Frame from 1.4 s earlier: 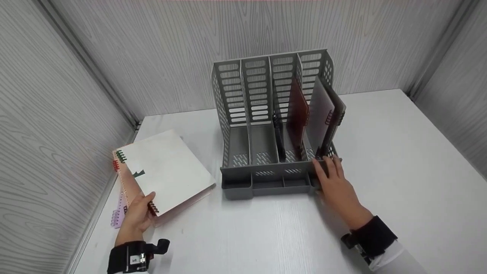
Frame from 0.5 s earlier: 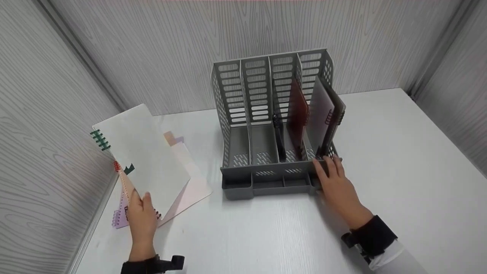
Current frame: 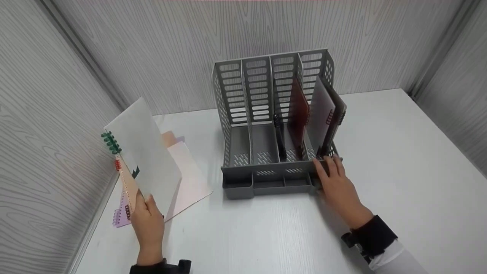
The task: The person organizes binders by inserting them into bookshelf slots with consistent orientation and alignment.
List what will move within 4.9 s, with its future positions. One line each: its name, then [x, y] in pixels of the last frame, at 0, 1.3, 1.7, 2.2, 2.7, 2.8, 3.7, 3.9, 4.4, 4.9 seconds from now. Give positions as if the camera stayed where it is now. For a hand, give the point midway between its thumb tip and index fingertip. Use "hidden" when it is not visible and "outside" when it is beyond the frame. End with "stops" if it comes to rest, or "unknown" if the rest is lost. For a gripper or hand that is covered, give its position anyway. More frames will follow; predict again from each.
white notebook with green rings: [145, 156] [173, 136] [191, 132] [205, 128] [219, 127] [222, 127] [244, 125] [247, 125] [252, 125] [253, 123]
left hand: [145, 188] [177, 185] [186, 178] [197, 174] [209, 173] [211, 173] [229, 173] [231, 172] [236, 171] [240, 165]

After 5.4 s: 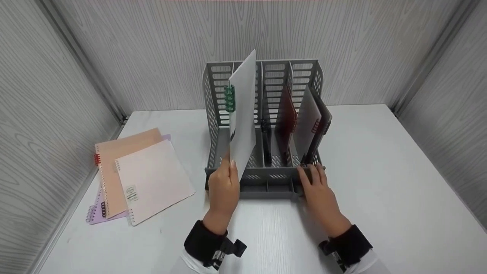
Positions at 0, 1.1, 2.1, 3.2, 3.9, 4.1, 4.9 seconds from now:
white notebook with green rings: [243, 114] [255, 99] [260, 113] [261, 122] [260, 125] [259, 125] [245, 118]
left hand: [231, 157] [244, 127] [252, 141] [255, 147] [255, 141] [254, 141] [243, 144]

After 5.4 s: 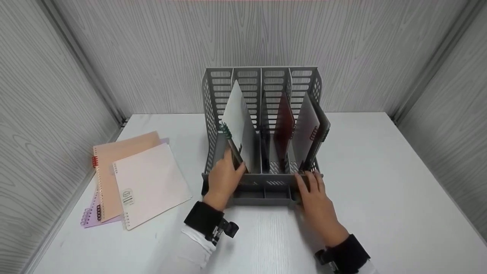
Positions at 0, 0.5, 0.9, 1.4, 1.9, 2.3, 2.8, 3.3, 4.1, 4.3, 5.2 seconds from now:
left hand: [235, 152] [224, 150] [212, 150] [196, 156] [174, 162] [159, 166] [142, 175] [131, 189] [138, 202] [138, 202] [136, 195]

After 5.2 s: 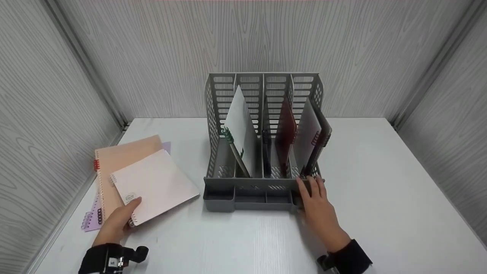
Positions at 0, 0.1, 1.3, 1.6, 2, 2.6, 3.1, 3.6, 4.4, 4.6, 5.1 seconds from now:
pale pink spiral notebook: [154, 186] [155, 187] [133, 170] [123, 160] [124, 152] [130, 146] [132, 144] [137, 141] [149, 136] [156, 136] [164, 134]
left hand: [137, 199] [139, 199] [123, 179] [121, 178] [125, 179] [128, 177] [128, 177] [131, 174] [142, 172] [149, 175] [159, 178]

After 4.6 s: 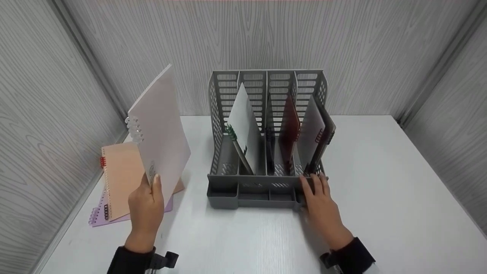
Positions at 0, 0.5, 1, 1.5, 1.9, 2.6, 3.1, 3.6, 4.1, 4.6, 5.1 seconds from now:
pale pink spiral notebook: [161, 133] [168, 132] [182, 134] [196, 138] [205, 141] [228, 136] [235, 128] [245, 123] [249, 120] [250, 112] [253, 108]
left hand: [154, 171] [163, 175] [174, 179] [184, 184] [191, 185] [215, 176] [225, 175] [236, 160] [242, 146] [248, 141] [253, 146]

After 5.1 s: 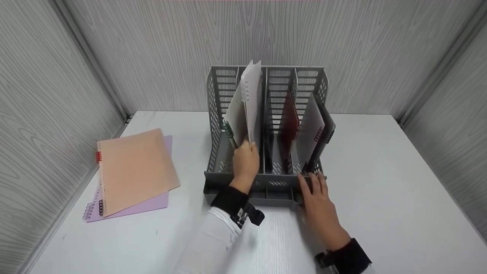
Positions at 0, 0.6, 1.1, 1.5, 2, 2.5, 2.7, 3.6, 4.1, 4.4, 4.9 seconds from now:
pale pink spiral notebook: [252, 105] [252, 113] [246, 119] [244, 121] [245, 123] stops
left hand: [251, 143] [254, 151] [252, 151] [248, 153] [245, 156] [235, 151] [231, 151] [179, 162] [152, 169] [135, 175] [115, 190]

